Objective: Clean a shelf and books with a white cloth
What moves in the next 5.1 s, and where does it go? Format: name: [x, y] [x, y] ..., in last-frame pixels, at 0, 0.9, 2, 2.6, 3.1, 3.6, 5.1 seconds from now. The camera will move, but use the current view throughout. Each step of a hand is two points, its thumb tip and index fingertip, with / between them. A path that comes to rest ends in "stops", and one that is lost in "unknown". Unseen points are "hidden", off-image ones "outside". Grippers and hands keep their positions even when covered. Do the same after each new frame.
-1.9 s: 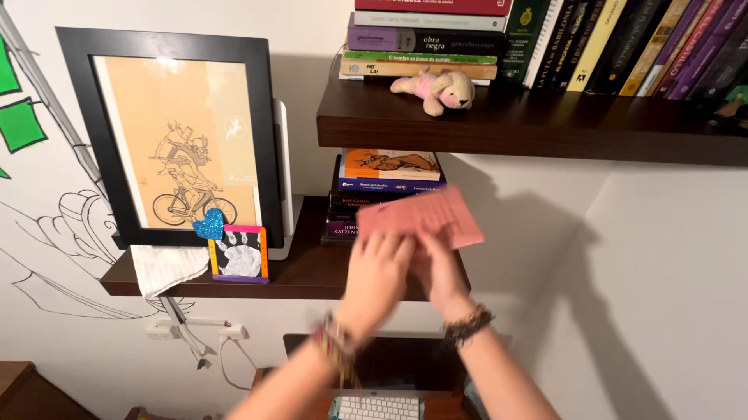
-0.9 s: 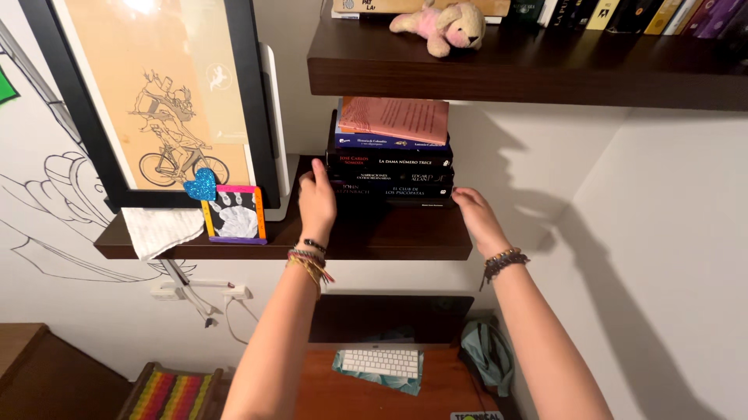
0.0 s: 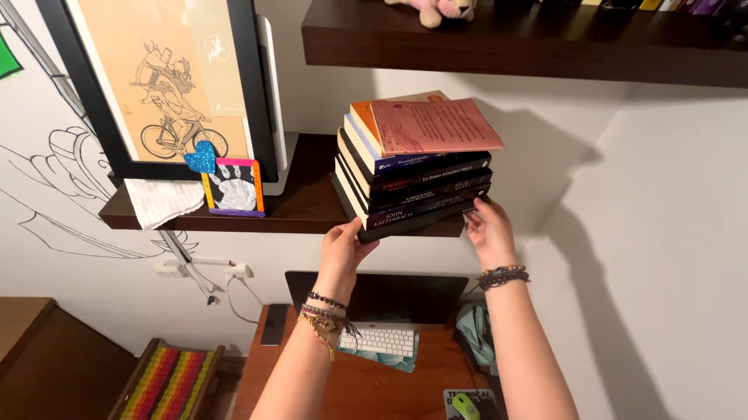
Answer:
thin pink book: [435, 126] [496, 162] outside outside outside [391, 383] [343, 347]
orange and cream book: [372, 117] [437, 168] [460, 357] outside outside outside outside
blue book: [411, 160] [457, 214] [488, 307] [374, 381] outside outside outside
dark book 'La dama número trece': [421, 177] [458, 237] [449, 306] [357, 399] outside outside hidden
black Poe book: [423, 195] [450, 250] hidden hidden hidden hidden hidden
John Katzenbach book with blue and pink cover: [423, 210] [450, 268] hidden hidden hidden hidden hidden
black and green hardcover book: [421, 223] [446, 284] hidden hidden hidden hidden hidden
left hand: [358, 219]/[360, 229] [378, 202]/[407, 224] [457, 332]/[442, 330] [373, 366]/[413, 365] [361, 412]/[379, 410] outside outside/[337, 419]
right hand: [476, 198]/[486, 202] [521, 214]/[479, 221] outside outside outside [412, 382]/[410, 382] outside/[374, 415]

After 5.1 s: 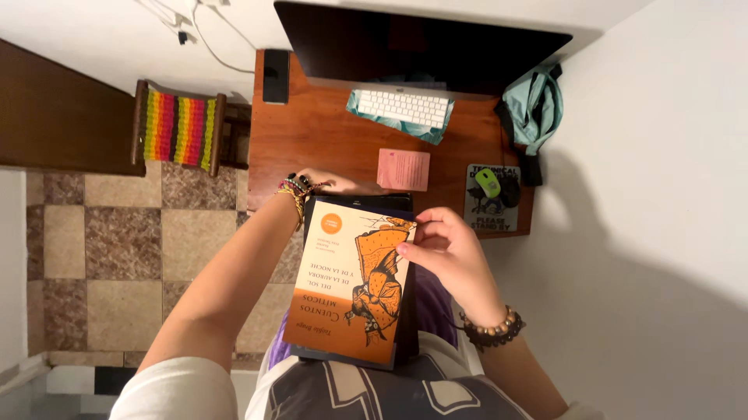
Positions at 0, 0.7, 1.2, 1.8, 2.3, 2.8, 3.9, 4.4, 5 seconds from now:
orange and cream book: [351, 283] [418, 197] [420, 143] stops
blue book: [341, 354] [349, 272] [338, 285] [357, 270] [391, 260] [443, 176] [399, 142] stops
dark book 'La dama número trece': hidden hidden hidden hidden [343, 237] [344, 293] [403, 251] [441, 177] [412, 194]
black Poe book: hidden hidden hidden hidden hidden hidden [344, 248] [367, 266] [372, 268]
left hand: [323, 202]/[361, 189] [327, 210]/[367, 192] [378, 196]/[365, 199] [380, 194]/[372, 199] [377, 193]/[373, 198] [333, 218]/[371, 213] [329, 215]/[387, 205] [351, 217]/[386, 216] [399, 228]/[396, 235]
right hand: [397, 251]/[417, 220] [461, 172]/[454, 168] [444, 183]/[464, 179] [372, 242]/[385, 194] [429, 223]/[427, 212] [475, 184]/[492, 187] [430, 216]/[437, 205] [456, 197]/[463, 193] [423, 194]/[438, 197]

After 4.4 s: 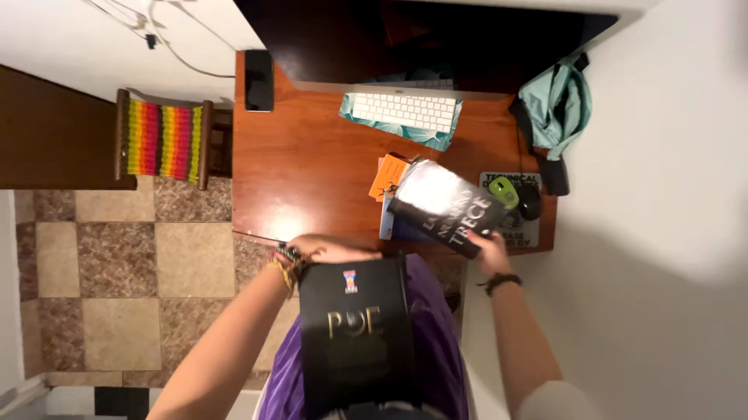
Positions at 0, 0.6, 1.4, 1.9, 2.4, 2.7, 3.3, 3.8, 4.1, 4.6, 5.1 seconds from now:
dark book 'La dama número trece': [446, 207] [415, 219] [404, 140] [410, 144] [404, 136] [404, 151] [397, 184] [400, 206] [408, 204] stops
black Poe book: [356, 330] [383, 263] [368, 307] [405, 336] [392, 264] [388, 243] [381, 238] [390, 262] [402, 277] [455, 312] [495, 219]
John Katzenbach book with blue and pink cover: hidden hidden hidden [339, 312] [338, 308] [338, 305] [337, 301] [341, 303] [343, 308] [372, 334] [376, 340]
left hand: [336, 270]/[380, 263] [396, 277]/[394, 280] [339, 266]/[386, 263] [348, 264]/[398, 260] [351, 263]/[399, 263] [395, 265]/[395, 267] [397, 259]/[391, 266] [400, 252]/[394, 261] [343, 251]/[401, 255] [427, 252]/[412, 273] [391, 280]/[385, 272]
right hand: [465, 228]/[472, 223] [427, 218]/[444, 220] [400, 198]/[439, 167] [421, 292]/[439, 261] [392, 187]/[394, 137] [395, 201]/[393, 152] [391, 184]/[405, 164] [411, 217]/[410, 179] [410, 265]/[407, 235] [472, 323]/[463, 292] [530, 240]/[527, 222]

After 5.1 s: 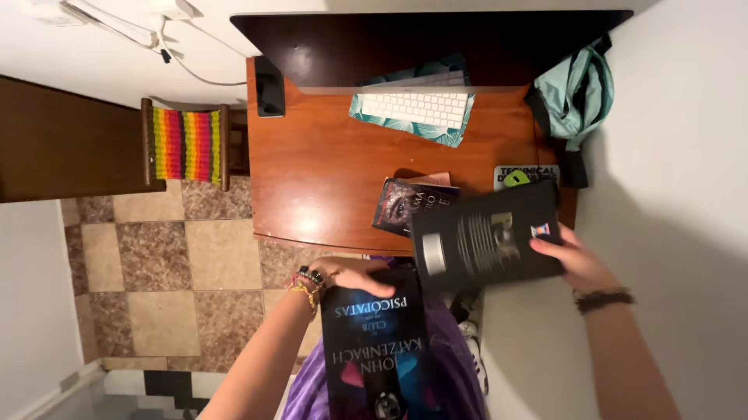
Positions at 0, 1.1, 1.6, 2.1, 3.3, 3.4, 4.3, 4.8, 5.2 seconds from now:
black Poe book: [486, 237] [385, 228] [385, 228] [385, 228] hidden hidden hidden hidden hidden
John Katzenbach book with blue and pink cover: [376, 348] [378, 356] [424, 359] [454, 238] hidden hidden hidden hidden hidden
black and green hardcover book: hidden hidden [354, 332] [350, 340] [415, 217] [416, 220] hidden hidden outside
left hand: [390, 289]/[387, 278] [397, 282]/[383, 288] [390, 278]/[397, 278] [353, 272]/[337, 287] [378, 228]/[363, 215] [379, 234]/[380, 234] unknown
right hand: [534, 246]/[533, 225] [383, 319]/[397, 270] [469, 358]/[450, 310] [499, 247]/[509, 231] [462, 238]/[477, 223] [463, 234]/[478, 215] unknown

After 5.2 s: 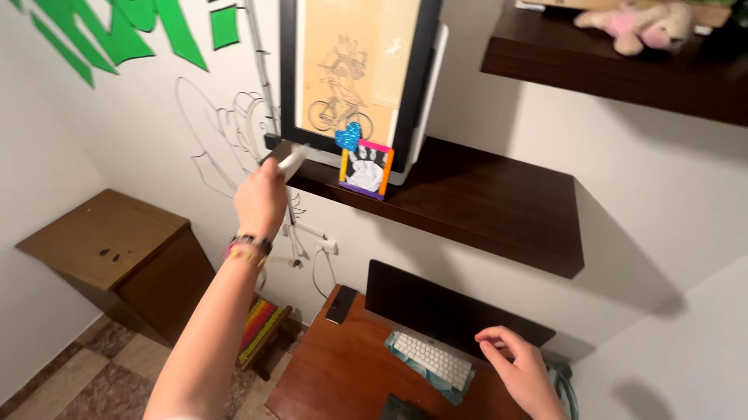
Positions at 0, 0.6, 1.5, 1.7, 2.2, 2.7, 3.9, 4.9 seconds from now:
white cloth: [292, 161] [497, 228] [448, 160] [454, 152] [514, 166] [558, 206] [570, 227] [491, 162]
left hand: [272, 177]/[271, 181] [477, 219]/[468, 185] [437, 254]/[432, 217] [429, 269]/[433, 220] [421, 268]/[431, 221] [416, 267]/[424, 219] [400, 256]/[410, 219] [400, 267]/[409, 224]
right hand: [485, 347]/[477, 346] [496, 234]/[532, 198] [415, 164]/[417, 148] [420, 154]/[422, 140] [471, 170]/[471, 167] [546, 219]/[554, 202] [549, 233]/[558, 219] [457, 162]/[456, 145]

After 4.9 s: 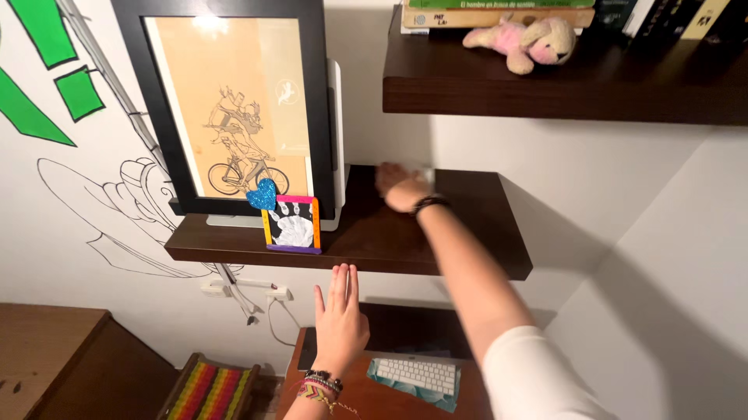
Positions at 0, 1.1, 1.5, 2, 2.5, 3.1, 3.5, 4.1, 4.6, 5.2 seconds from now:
white cloth: [418, 178] [476, 248] [514, 265] [368, 263] [558, 352] outside outside outside outside outside
left hand: [355, 316]/[352, 270] [359, 325]/[356, 273] [368, 324]/[356, 273] [345, 345]/[322, 293] [379, 407]/[380, 367] outside outside outside outside outside
right hand: [386, 185]/[379, 166] [459, 258]/[449, 244] [503, 279]/[498, 259] [346, 289]/[334, 278] [577, 343]/[567, 338] outside outside outside outside outside

